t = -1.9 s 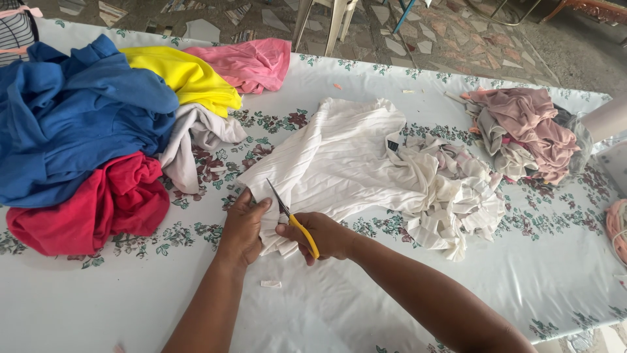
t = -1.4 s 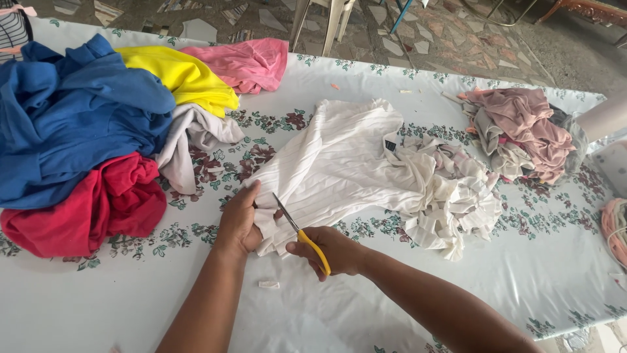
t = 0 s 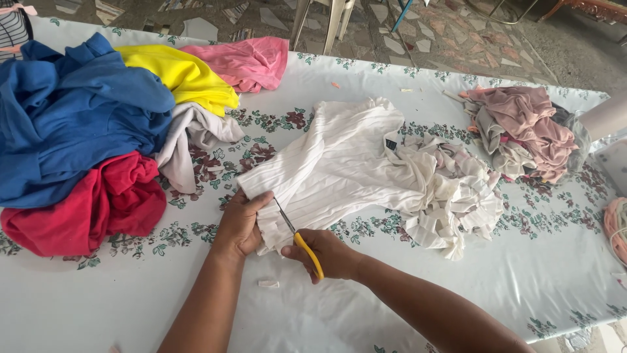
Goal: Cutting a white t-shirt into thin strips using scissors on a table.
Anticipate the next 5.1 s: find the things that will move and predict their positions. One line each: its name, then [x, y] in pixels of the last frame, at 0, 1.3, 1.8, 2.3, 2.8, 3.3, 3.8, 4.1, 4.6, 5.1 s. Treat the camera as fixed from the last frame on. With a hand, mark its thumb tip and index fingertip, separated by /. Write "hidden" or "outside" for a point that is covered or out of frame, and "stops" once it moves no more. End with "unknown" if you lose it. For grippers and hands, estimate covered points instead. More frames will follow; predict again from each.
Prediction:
yellow-handled scissors: [297, 235] [296, 231] [292, 221] [293, 226] [289, 218] [289, 221] [289, 219] [288, 222] [287, 220] [288, 216]
left hand: [269, 195]/[263, 187] [273, 197]/[265, 183] [280, 210]/[272, 189] [271, 194]/[265, 181] [278, 199]/[270, 181] [252, 184]/[259, 180] [268, 189]/[227, 169] [272, 199]/[266, 171] [273, 204]/[260, 164] [273, 206]/[258, 158]
right hand: [289, 251]/[297, 258] [287, 245]/[294, 253] [281, 233]/[289, 244] [284, 241]/[293, 248] [276, 230]/[287, 240] [280, 236]/[288, 242] [280, 234]/[288, 241] [279, 236]/[288, 243] [279, 235]/[286, 241] [278, 232]/[288, 238]

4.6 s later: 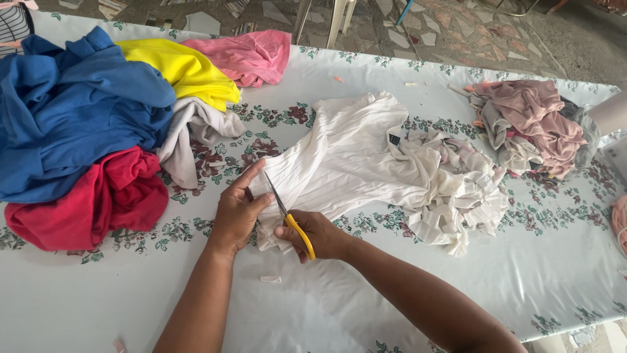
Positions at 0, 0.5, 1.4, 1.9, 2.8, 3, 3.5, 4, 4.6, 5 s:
yellow-handled scissors: [288, 217] [289, 213] [284, 211] [283, 212] [282, 209] [279, 210] [278, 209] [278, 208] [309, 177] [317, 190]
long white fabric strip: hidden hidden hidden hidden hidden hidden hidden hidden [267, 197] [283, 189]
left hand: [274, 201]/[261, 161] [274, 203]/[260, 155] [263, 187]/[245, 155] [253, 178]/[241, 162] [261, 175]/[260, 179] [261, 178]/[261, 181] [257, 177]/[260, 181] [258, 181]/[259, 181] [263, 183]/[263, 177] [281, 199]/[274, 176]
right hand: [280, 232]/[287, 238] [279, 229]/[289, 235] [274, 225]/[282, 233] [270, 228]/[279, 232] [270, 219]/[277, 225] [266, 222]/[274, 228] [263, 218]/[273, 223] [263, 219]/[273, 221] [286, 197]/[297, 179] [284, 206]/[300, 190]

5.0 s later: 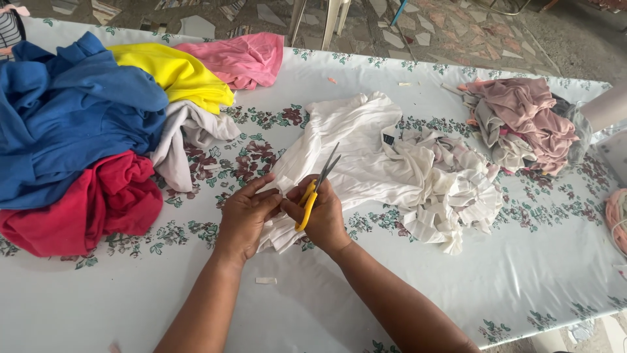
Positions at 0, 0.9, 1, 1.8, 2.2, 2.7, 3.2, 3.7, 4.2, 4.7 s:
yellow-handled scissors: [315, 190] [340, 170] [341, 172] [331, 178] [331, 181] [333, 184] [323, 218] stops
long white fabric strip: [281, 189] [286, 214] [288, 201] [295, 207] [296, 206] [297, 209] [288, 200] stops
left hand: [279, 200]/[272, 177] [292, 211]/[293, 210] [290, 203]/[291, 202] [292, 209]/[291, 209] [295, 211]/[294, 209] [296, 209]/[294, 210] [286, 197]/[288, 197] [286, 197]/[286, 198] [286, 196]/[285, 200] [282, 199]/[281, 200]
right hand: [282, 207]/[298, 191] [312, 192]/[323, 169] [314, 186]/[326, 168] [303, 201]/[311, 183] [305, 203]/[311, 187] [306, 205]/[313, 190] [311, 244]/[308, 211] [315, 250]/[305, 218] [318, 251]/[306, 216] [318, 251]/[308, 224]

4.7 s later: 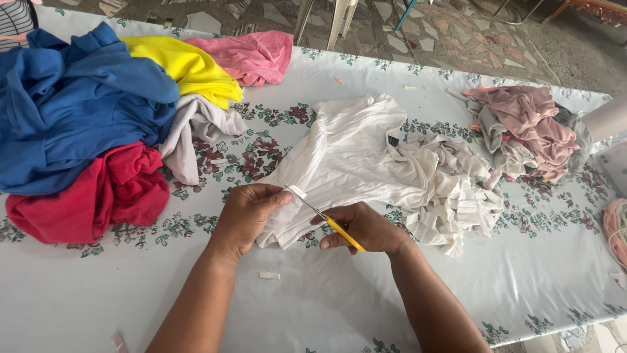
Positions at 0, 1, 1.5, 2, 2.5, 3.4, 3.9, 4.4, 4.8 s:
yellow-handled scissors: [328, 220] [324, 222] [300, 222] [371, 172] [350, 184] [378, 171] [350, 198] [352, 192] [351, 191]
long white fabric strip: [291, 201] [285, 209] [270, 215] [239, 196] [227, 195] [238, 193] [230, 207] stops
left hand: [289, 196]/[288, 197] [285, 199]/[286, 203] [248, 162]/[256, 162] [187, 161]/[180, 153] [271, 234]/[283, 216] [298, 218]/[303, 219] [310, 206]/[313, 208] [312, 209]/[311, 202] [307, 205]/[306, 207]
right hand: [323, 249]/[313, 222] [318, 250]/[314, 233] [287, 257]/[285, 237] [348, 183]/[347, 161] [327, 197]/[329, 185] [351, 181]/[362, 173] [312, 211]/[330, 198] [318, 206]/[328, 195] [317, 205]/[327, 192]

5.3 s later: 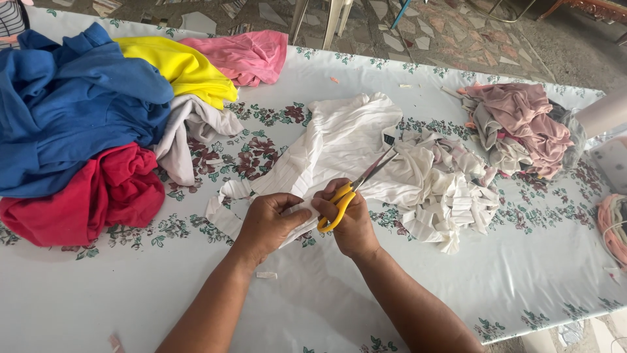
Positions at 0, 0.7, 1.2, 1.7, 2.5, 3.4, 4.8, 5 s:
yellow-handled scissors: [350, 190] [304, 223] [307, 219] [309, 220] [308, 220] [306, 221] [309, 209] [313, 217]
long white fabric strip: [224, 210] [272, 194] [275, 198] [274, 198] [272, 198] [269, 203] [265, 204] [295, 209]
left hand: [311, 214]/[305, 211] [279, 188]/[277, 188] [283, 192]/[278, 185] [281, 191]/[269, 178] [276, 192]/[272, 174] [279, 196]/[275, 185] [268, 185]/[266, 172] [297, 188]/[298, 178]
right hand: [314, 203]/[325, 193] [291, 246]/[288, 218] [298, 246]/[292, 213] [301, 246]/[292, 215] [301, 241]/[291, 219] [301, 244]/[292, 229] [295, 234]/[294, 200] [285, 243]/[294, 210]

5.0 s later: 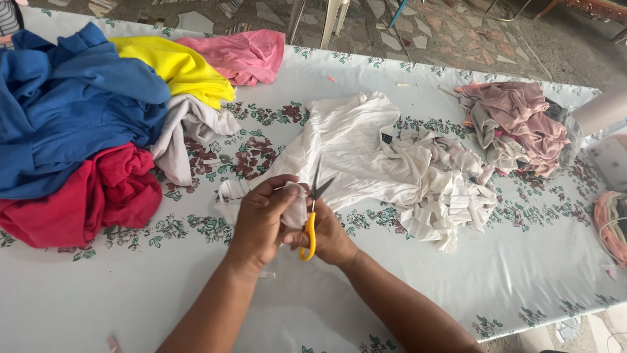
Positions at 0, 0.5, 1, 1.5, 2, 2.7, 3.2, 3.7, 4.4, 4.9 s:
yellow-handled scissors: [312, 216] [380, 175] [476, 168] [429, 163] [404, 174] [366, 198] [422, 124] [417, 174] [338, 208] [324, 261]
white ribbed t-shirt: [335, 158] [335, 158] [335, 158] [326, 170] [331, 167] [323, 169] [336, 140] [335, 163] [340, 169] [342, 167]
long white fabric strip: [293, 208] [273, 194] [490, 144] hidden hidden hidden hidden hidden hidden hidden
left hand: [294, 187]/[296, 177] [156, 161]/[151, 156] [276, 215]/[265, 191] [201, 156]/[195, 145] [293, 200]/[286, 201] [305, 199]/[291, 191] [281, 127]/[270, 110] [280, 208]/[282, 193] [298, 235]/[300, 231] [287, 208]/[291, 187]
right hand: [284, 242]/[292, 210] [366, 201]/[357, 177] [456, 166]/[483, 163] [407, 171]/[434, 155] [391, 189]/[409, 167] [361, 214]/[358, 184] [406, 135]/[408, 124] [413, 183]/[411, 178] [325, 223]/[322, 209] [325, 269]/[318, 287]

